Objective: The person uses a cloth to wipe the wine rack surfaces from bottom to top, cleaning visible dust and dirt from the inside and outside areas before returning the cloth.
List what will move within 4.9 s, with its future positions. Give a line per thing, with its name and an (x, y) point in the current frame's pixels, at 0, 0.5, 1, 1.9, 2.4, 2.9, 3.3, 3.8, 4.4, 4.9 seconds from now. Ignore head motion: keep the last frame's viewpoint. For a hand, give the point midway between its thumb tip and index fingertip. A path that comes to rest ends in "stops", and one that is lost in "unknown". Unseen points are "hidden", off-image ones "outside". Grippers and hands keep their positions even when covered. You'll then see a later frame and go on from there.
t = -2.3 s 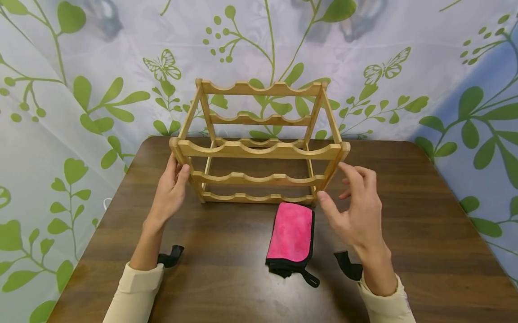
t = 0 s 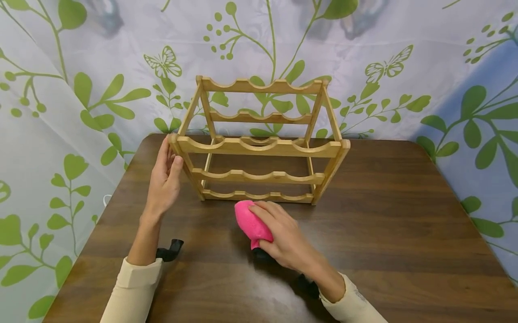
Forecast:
pink cloth with black trim: (255, 226) (313, 186) (321, 154) (315, 152) (314, 154) (311, 153) (309, 154) (304, 159) (290, 165) (285, 165)
left hand: (178, 143) (182, 131) stops
right hand: (256, 223) (321, 181) (324, 149) (319, 151) (318, 153) (314, 153) (314, 155) (313, 157) (294, 162) (287, 165)

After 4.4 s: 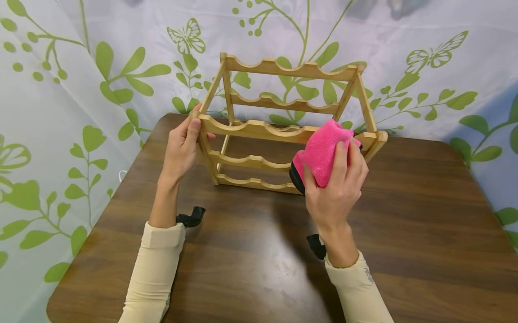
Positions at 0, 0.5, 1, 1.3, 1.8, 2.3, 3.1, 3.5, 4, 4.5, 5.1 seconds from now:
pink cloth with black trim: (324, 153) (318, 153) (314, 153) (313, 152) (282, 159) (226, 138) (221, 130) (228, 133) (238, 134) (252, 136) (272, 140)
left hand: (203, 110) (206, 111) (208, 112) (209, 113) (208, 113) (205, 114) (203, 123) stops
right hand: (326, 151) (318, 155) (306, 152) (305, 153) (277, 166) (220, 148) (217, 135) (222, 138) (233, 139) (250, 140) (271, 142)

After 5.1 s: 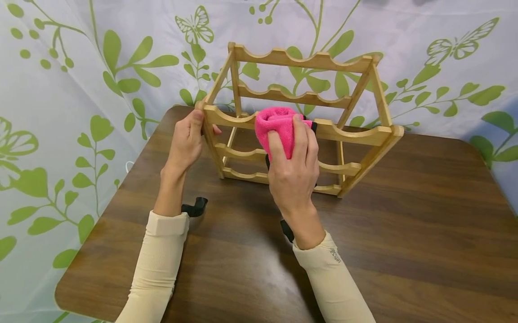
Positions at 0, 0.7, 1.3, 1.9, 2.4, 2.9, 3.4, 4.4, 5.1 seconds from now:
pink cloth with black trim: (281, 133) (299, 138) (318, 140) (327, 142) (338, 142) (362, 136) (366, 122) (341, 125) (306, 130)
right hand: (279, 135) (294, 141) (315, 144) (331, 141) (342, 138) (371, 129) (366, 117) (338, 125) (299, 133)

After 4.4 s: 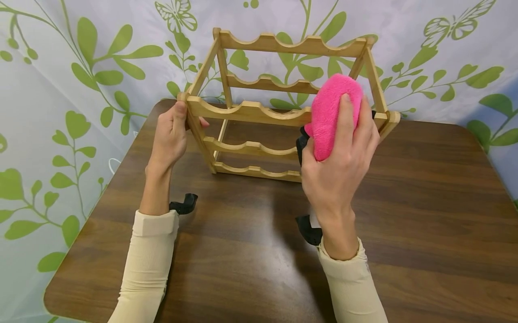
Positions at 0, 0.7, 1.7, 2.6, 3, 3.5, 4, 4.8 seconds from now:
pink cloth with black trim: (334, 115) (297, 122) (230, 143) (258, 138) (274, 136) (286, 138) (307, 142) (338, 137)
right hand: (332, 115) (290, 125) (226, 156) (257, 142) (275, 143) (288, 150) (306, 156) (339, 149)

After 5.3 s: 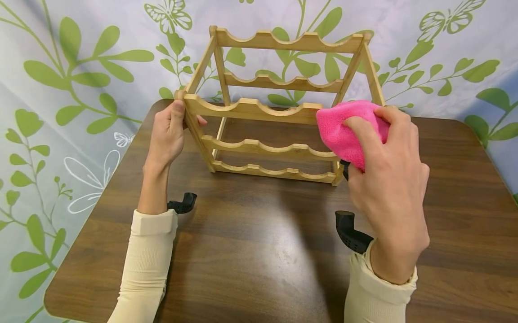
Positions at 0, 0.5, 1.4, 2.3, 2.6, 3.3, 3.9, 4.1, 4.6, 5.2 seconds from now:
pink cloth with black trim: (353, 131) (274, 128) (211, 141) (210, 138) (216, 140) (220, 144) (228, 146) (230, 148) (242, 150) (245, 152)
left hand: (194, 105) (194, 105) (189, 114) stops
right hand: (355, 141) (276, 138) (213, 148) (218, 138) (224, 136) (226, 142) (234, 144) (238, 146) (252, 152) (257, 154)

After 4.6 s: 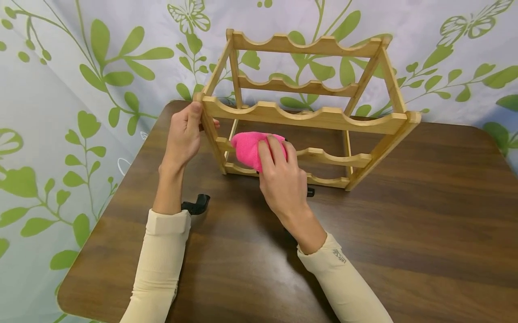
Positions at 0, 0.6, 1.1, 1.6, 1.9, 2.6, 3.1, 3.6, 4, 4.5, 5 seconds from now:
pink cloth with black trim: (257, 150) (260, 153) (265, 154) (272, 157) (273, 157) (274, 152) (283, 150) (293, 151) (300, 156) (320, 158) (300, 154)
right hand: (267, 152) (272, 154) (277, 160) (284, 162) (285, 161) (288, 154) (298, 154) (309, 156) (319, 158) (337, 160) (316, 154)

